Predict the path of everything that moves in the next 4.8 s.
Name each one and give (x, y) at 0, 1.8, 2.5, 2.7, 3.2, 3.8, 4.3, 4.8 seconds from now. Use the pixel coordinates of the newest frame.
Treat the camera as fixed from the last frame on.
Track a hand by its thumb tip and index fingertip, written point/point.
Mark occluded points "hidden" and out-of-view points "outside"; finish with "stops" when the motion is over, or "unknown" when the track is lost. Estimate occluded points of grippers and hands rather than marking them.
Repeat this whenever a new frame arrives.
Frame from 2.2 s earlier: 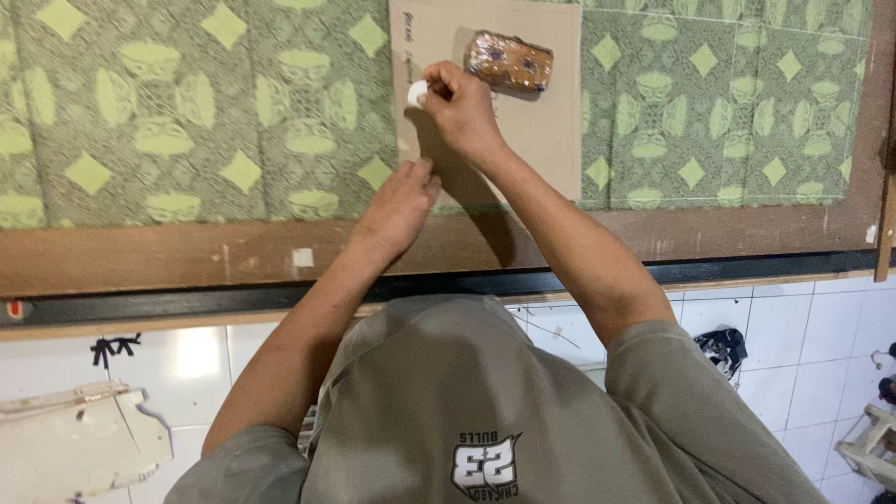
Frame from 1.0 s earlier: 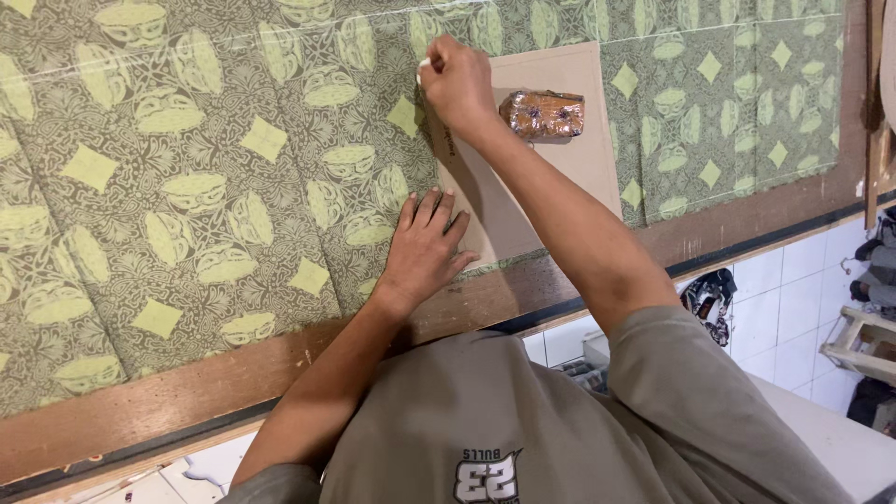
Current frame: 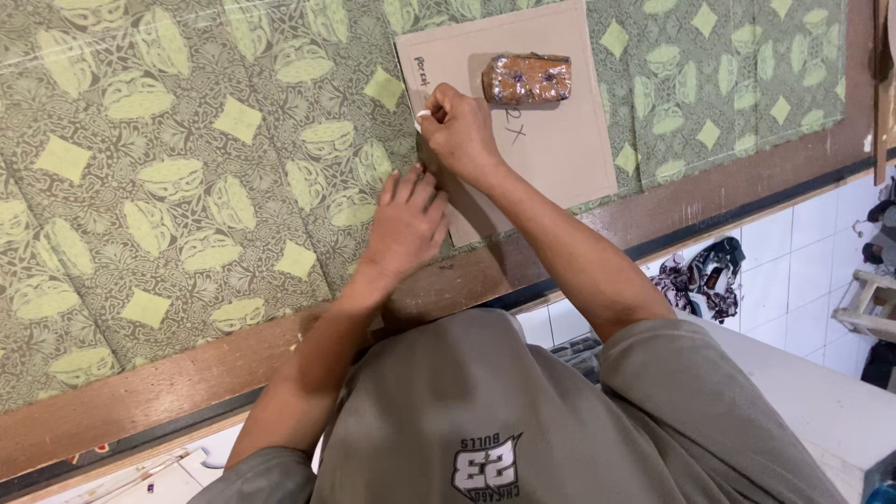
white tailor's chalk: (420, 120) (451, 272) (432, 38) (352, 27) hidden hidden (559, 31) (537, 98)
right hand: (425, 115)/(432, 116) (453, 264)/(459, 261) (437, 41)/(438, 29) (368, 28)/(358, 17) (334, 56)/(330, 42) (559, 11)/(551, 5) (562, 36)/(566, 38) (537, 101)/(545, 101)

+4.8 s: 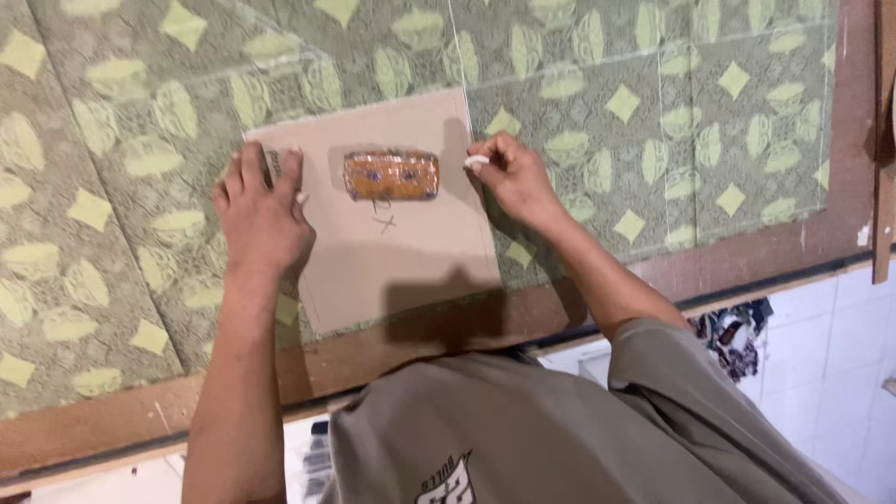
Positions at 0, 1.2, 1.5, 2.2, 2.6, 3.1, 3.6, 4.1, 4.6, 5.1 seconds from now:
white tailor's chalk: (476, 162) (489, 257) (486, 255) (479, 255) (501, 194) (454, 60) (485, 100) (512, 136) (476, 150) hidden
left hand: (301, 198)/(296, 151) (301, 191)/(299, 149) (299, 188)/(297, 145) (466, 147)/(460, 101) (475, 161)/(467, 102) (474, 157)/(469, 102) (474, 155)/(468, 103) (477, 156)/(469, 103) (334, 233)/(302, 201) (329, 266)/(304, 230)
right hand: (475, 164)/(484, 165) (488, 257)/(495, 256) (486, 255)/(491, 254) (480, 253)/(481, 251) (500, 200)/(500, 202) (466, 65)/(459, 53) (476, 77)/(469, 70) (516, 139)/(518, 141) (483, 167)/(475, 154) (395, 188)/(381, 136)

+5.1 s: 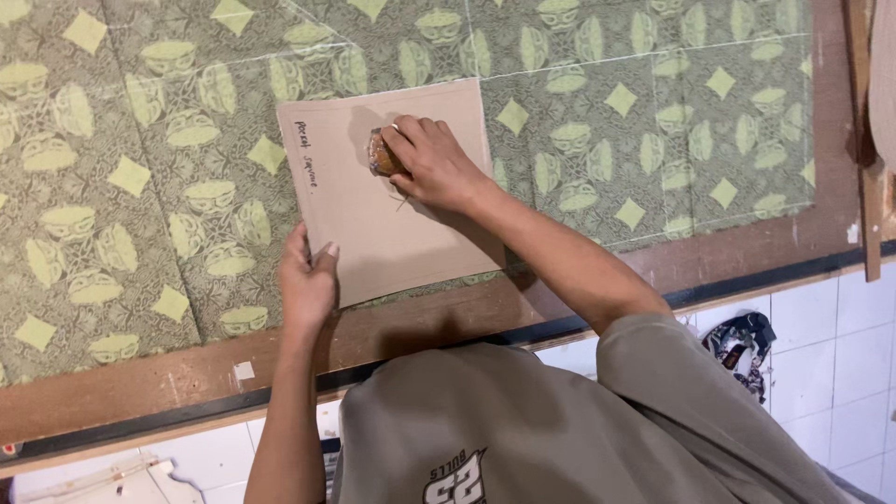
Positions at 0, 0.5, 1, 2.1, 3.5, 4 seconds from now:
white tailor's chalk: hidden hidden hidden (597, 207) (522, 152) (484, 116)
square cardboard template marked 2X: (398, 190) (281, 207) (278, 199) (152, 232) (401, 177) (384, 162)
brown tape-wrapped pattern weight: (392, 151) (571, 177) (600, 194) (537, 216) stops
left hand: (332, 247)/(312, 215) (241, 288)/(213, 265) (246, 285)/(221, 267) (172, 339)/(127, 327) (367, 183)/(339, 150) (441, 110)/(432, 69)
right hand: (397, 180)/(386, 130) (556, 200)/(584, 157) (585, 212)/(621, 173) (592, 209)/(593, 200) (516, 153)/(519, 150) (473, 116)/(478, 118)

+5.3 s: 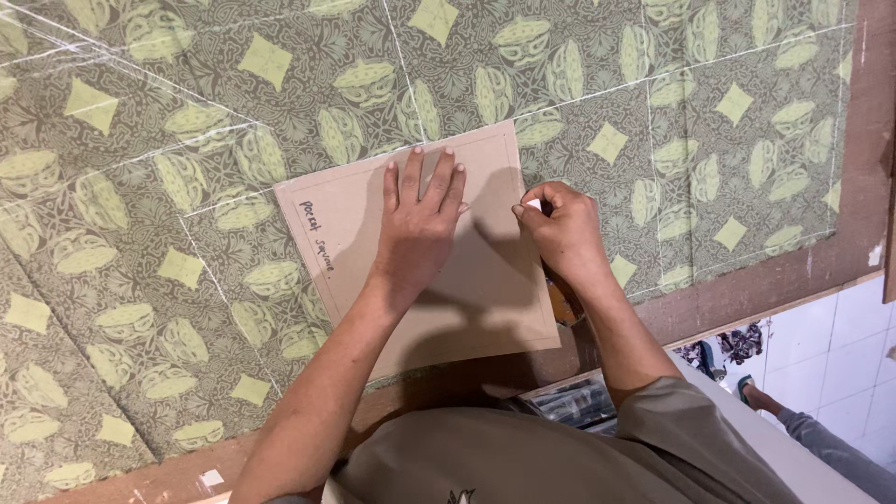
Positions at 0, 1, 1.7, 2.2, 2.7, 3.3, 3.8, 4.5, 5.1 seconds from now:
white tailor's chalk: (532, 206) (432, 132) (506, 204) (552, 248) (585, 271) (641, 311) (630, 324) (556, 322) (564, 335)
square cardboard template marked 2X: (423, 252) (425, 253) (425, 253) (454, 287) (471, 313) (497, 324) (303, 308) (231, 334) (207, 311)
left hand: (457, 206)/(456, 168) (466, 205)/(462, 168) (468, 219)/(465, 176) (446, 272)/(440, 236) (412, 363)/(363, 326) (421, 378)/(413, 351) (290, 429)/(267, 419) (232, 453)/(208, 447) (213, 439)/(180, 429)
right hand: (520, 209)/(524, 206) (445, 138)/(434, 123) (630, 147)/(626, 144) (555, 254)/(558, 247) (586, 271)/(587, 267) (644, 310)/(647, 308) (634, 325)/(633, 324) (556, 325)/(559, 325) (564, 333)/(565, 329)

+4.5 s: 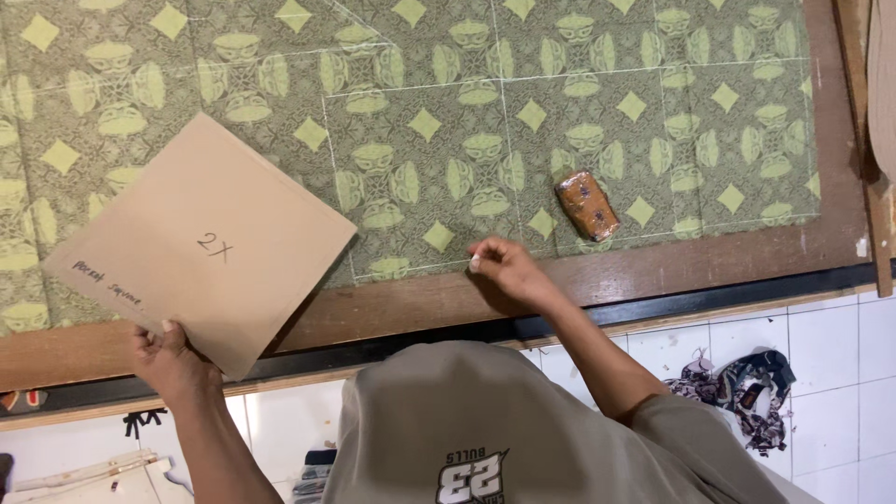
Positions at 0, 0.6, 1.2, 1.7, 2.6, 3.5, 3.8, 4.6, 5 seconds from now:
white tailor's chalk: (475, 262) (484, 280) (463, 231) hidden hidden hidden hidden hidden hidden
square cardboard template marked 2X: (207, 244) (195, 215) (321, 171) (328, 166) (331, 165) (331, 163) (332, 166) (339, 168) (348, 164)
left hand: (170, 318)/(153, 306) (160, 294)/(138, 276) (249, 199)/(238, 174) (260, 189)/(253, 165) (267, 193)/(240, 163) (266, 194)/(236, 161) (269, 196)/(239, 164) (263, 199)/(243, 165) (272, 194)/(248, 158)
right hand: (474, 265)/(478, 266) (483, 277)/(485, 275) (462, 228)/(467, 236) (426, 218)/(431, 206) (422, 223)/(425, 180) (420, 220)/(423, 179) (424, 219)/(423, 178) (429, 220)/(426, 179) (434, 217)/(431, 176)

